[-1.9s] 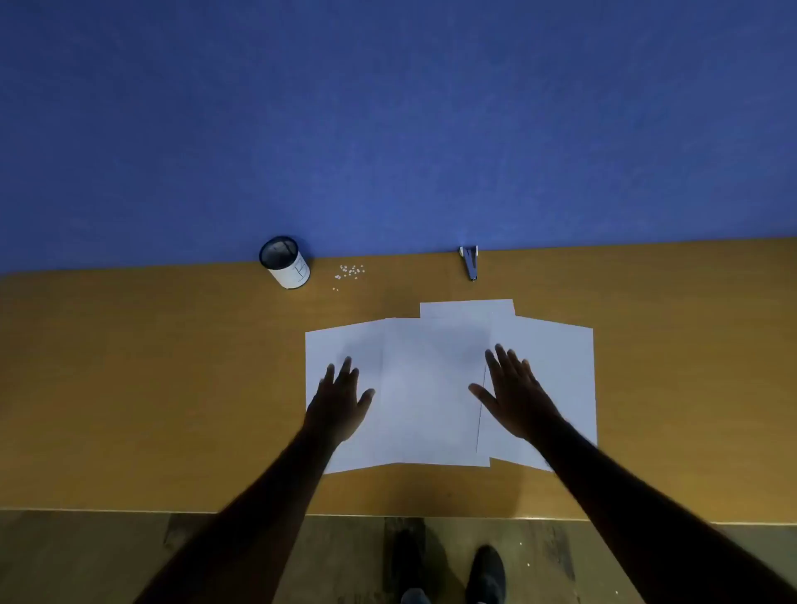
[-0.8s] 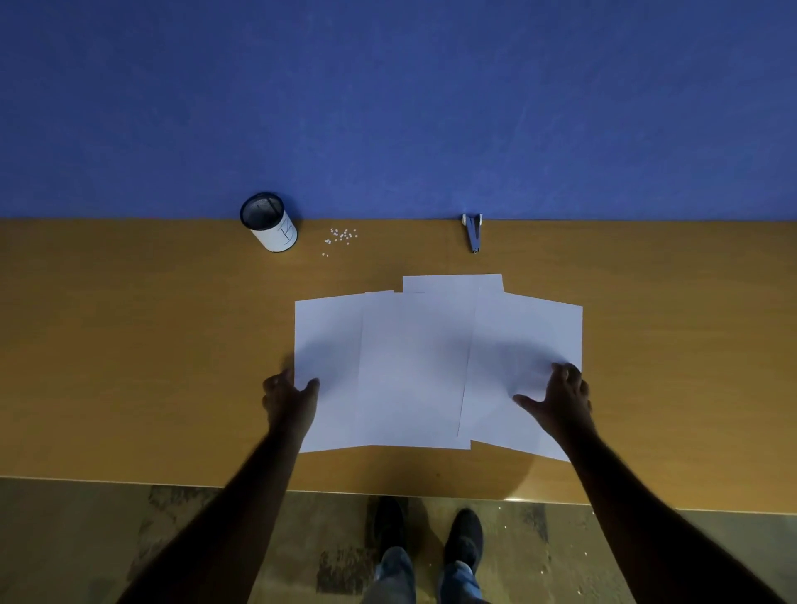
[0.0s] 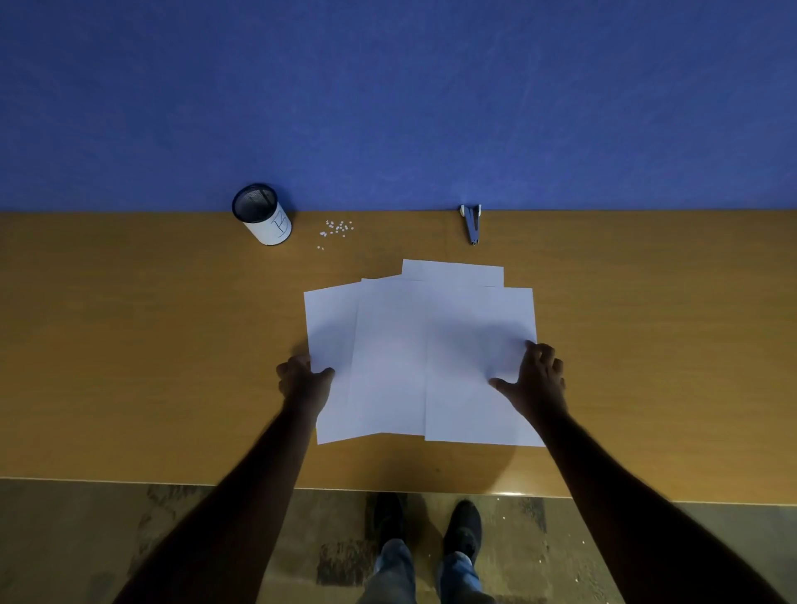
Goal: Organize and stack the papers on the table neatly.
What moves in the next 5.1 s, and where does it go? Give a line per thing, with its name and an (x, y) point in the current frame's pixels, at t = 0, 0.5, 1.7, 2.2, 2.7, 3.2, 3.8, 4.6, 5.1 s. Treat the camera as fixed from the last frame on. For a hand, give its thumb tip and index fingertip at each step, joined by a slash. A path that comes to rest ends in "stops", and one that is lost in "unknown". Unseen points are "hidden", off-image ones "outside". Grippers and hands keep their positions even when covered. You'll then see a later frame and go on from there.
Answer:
stack of white paper sheets: (421, 361) (417, 359) (416, 365) (424, 366) (450, 337) (438, 337) (487, 365) (536, 379) (522, 385)
single white paper sheet: (453, 274) (453, 274) (417, 277) (416, 345) (416, 345) (416, 345) (403, 343) (404, 350) (401, 353)
left hand: (333, 372)/(310, 364) (345, 369)/(327, 361) (384, 366)/(373, 359) (387, 364)/(384, 347) (389, 350)/(384, 340) (405, 365)/(398, 349) (393, 354)/(368, 341) (384, 371)/(363, 358) (380, 375)/(373, 346)
right hand: (488, 386)/(529, 350) (477, 373)/(507, 341) (438, 383)/(466, 345) (443, 373)/(475, 346) (479, 332)/(486, 317) (466, 357)/(478, 338) (515, 368)/(524, 365) (561, 388)/(566, 384) (544, 386)/(554, 369)

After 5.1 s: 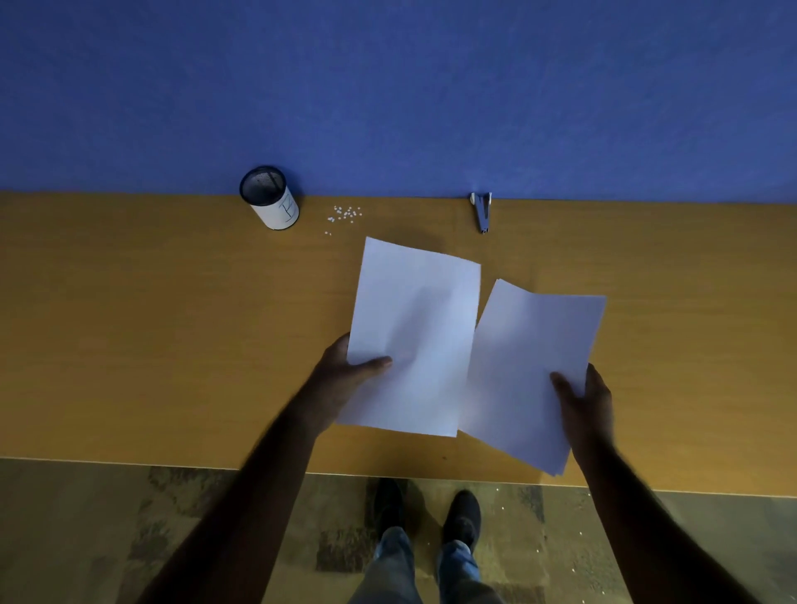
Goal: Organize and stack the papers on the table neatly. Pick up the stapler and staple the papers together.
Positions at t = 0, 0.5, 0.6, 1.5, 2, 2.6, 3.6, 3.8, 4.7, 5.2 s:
stack of white paper sheets: (532, 374) (454, 362) (448, 356) (446, 319) (449, 331) (448, 338) (416, 332) (411, 323) stops
left hand: (390, 360)/(382, 331) (419, 382)/(407, 355) (418, 376)/(400, 353) (410, 338)/(403, 313) (411, 342)/(405, 325) (410, 343)/(408, 324) (390, 327)/(382, 313) (387, 318)/(380, 306) (386, 310)/(382, 303) (388, 310)/(383, 305)
right hand: (554, 375)/(563, 358) (507, 348)/(494, 344) (492, 349)/(486, 336) (482, 332)/(492, 311) (479, 341)/(486, 325) (476, 349)/(489, 330) (469, 344)/(473, 333) (464, 344)/(470, 334) (472, 220)/(494, 212) (477, 219)/(480, 224)

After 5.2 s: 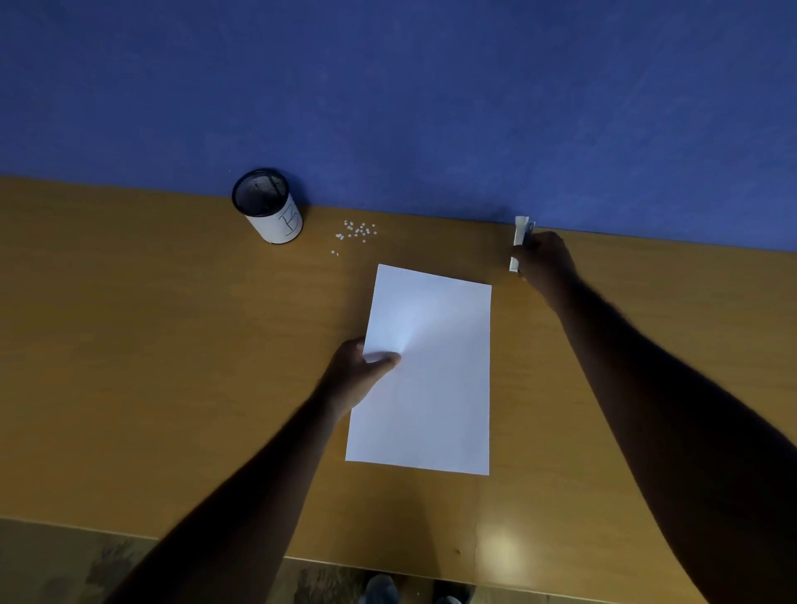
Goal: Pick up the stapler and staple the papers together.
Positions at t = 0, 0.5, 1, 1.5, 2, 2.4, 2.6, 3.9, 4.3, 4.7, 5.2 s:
stack of white paper sheets: (426, 367) (424, 384) (420, 445) (427, 434) (430, 435) (428, 441) (427, 442) (417, 388) (417, 376) stops
blue and white stapler: (521, 244) (497, 303) (472, 381) (455, 408) (458, 412) (450, 420) (444, 420) (529, 277) (524, 261) (514, 235) (514, 231)
left hand: (400, 356)/(394, 347) (397, 370)/(394, 363) (394, 421)/(391, 408) (393, 411)/(390, 409) (398, 415)/(393, 402) (396, 422)/(390, 414) (394, 425)/(388, 416) (388, 375)/(383, 363) (389, 362)/(386, 357) stops
right hand: (515, 252)/(517, 257) (492, 281)/(484, 284) (447, 360)/(445, 323) (431, 369)/(417, 319) (431, 357)/(422, 320) (427, 358)/(420, 332) (424, 357)/(418, 334) (529, 270)/(528, 263) (528, 251)/(527, 263) (513, 237)/(521, 245) (506, 232)/(522, 242)

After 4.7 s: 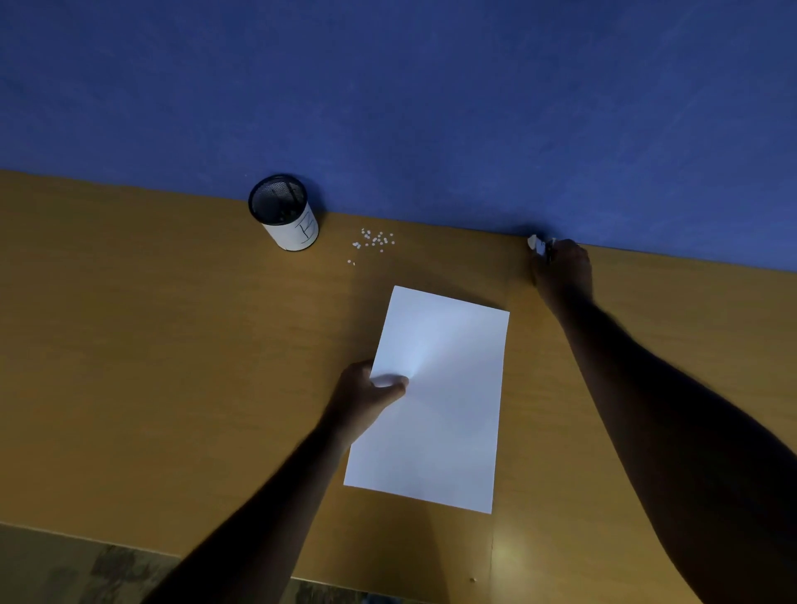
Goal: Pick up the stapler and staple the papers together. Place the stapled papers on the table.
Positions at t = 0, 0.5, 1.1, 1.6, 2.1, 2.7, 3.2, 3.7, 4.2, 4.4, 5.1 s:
stack of white paper sheets: (436, 396) (436, 397) (436, 392) (447, 416) (502, 436) (496, 457) (459, 440) outside (536, 528) (556, 547) (514, 469)
left hand: (408, 383)/(403, 375) (407, 381)/(403, 372) (412, 377)/(403, 367) (418, 407)/(407, 393) (441, 415)/(441, 412) (467, 458)/(476, 428) outside/(551, 469) (311, 427)/(293, 358) (586, 594)/(527, 473) (518, 543)/(491, 440) (447, 467)/(439, 439)
right hand: (537, 251)/(544, 259) (530, 246)/(545, 256) (517, 374)/(523, 369) (504, 417)/(500, 421) (588, 450)/(573, 446) (628, 515)/(635, 423) (729, 521)/(674, 458) outside outside/(645, 497) (683, 535)/(668, 456) (587, 477)/(579, 469)

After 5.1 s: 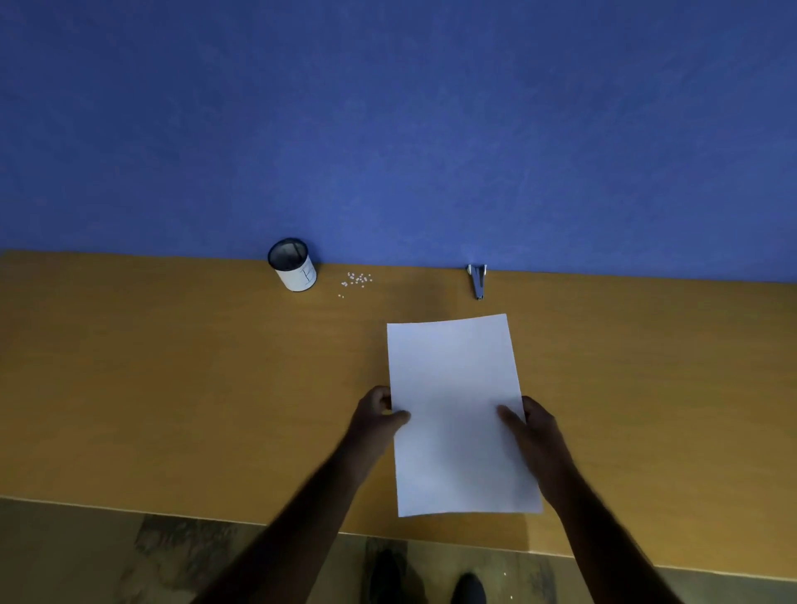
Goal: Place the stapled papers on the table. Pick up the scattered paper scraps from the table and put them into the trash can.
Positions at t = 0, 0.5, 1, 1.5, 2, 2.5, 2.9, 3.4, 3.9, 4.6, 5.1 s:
stack of white paper sheets: (458, 416) (478, 391) stops
left hand: (408, 413)/(403, 398) (431, 387)/(431, 366) (428, 387)/(433, 361) (425, 390)/(418, 362) (341, 362)/(318, 346) (336, 339)/(307, 321) stops
right hand: (501, 408)/(498, 405) (519, 398)/(527, 387) (524, 399)/(531, 386) (522, 401)/(534, 389) (495, 393)/(501, 379) (424, 346)/(424, 333) (384, 293)/(380, 278) (367, 288)/(356, 280) (366, 286)/(351, 277) (364, 288)/(355, 281) (356, 282)/(358, 282)

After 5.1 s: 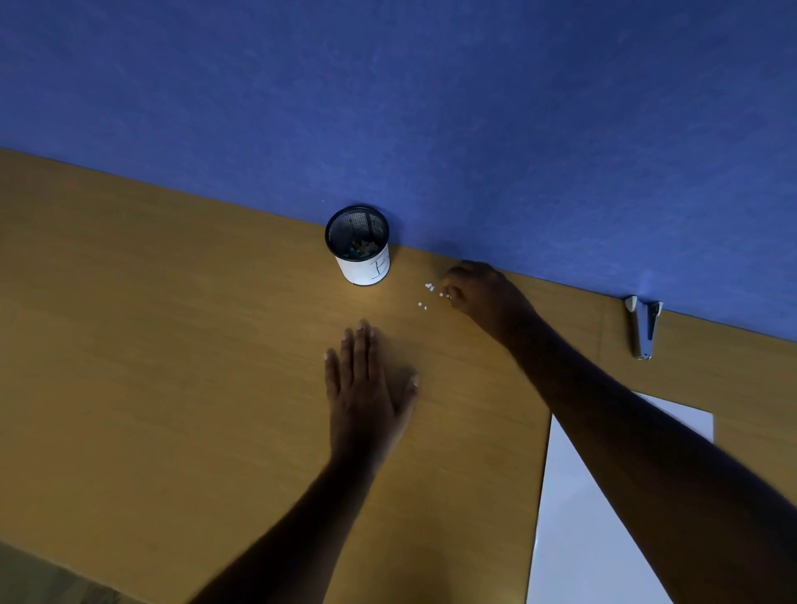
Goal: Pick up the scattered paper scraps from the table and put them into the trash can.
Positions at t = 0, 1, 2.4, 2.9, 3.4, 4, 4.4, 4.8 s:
small white paper scraps: (445, 293) (368, 229) (441, 291) (441, 291) (441, 291) (441, 291) (440, 294) (434, 296)
right hand: (449, 290)/(449, 289) (369, 221)/(362, 225) (362, 231)/(361, 221) (359, 217)/(357, 212) (437, 227)/(437, 240) (475, 308)/(460, 288) (455, 291)/(438, 268) (458, 307)/(435, 288)

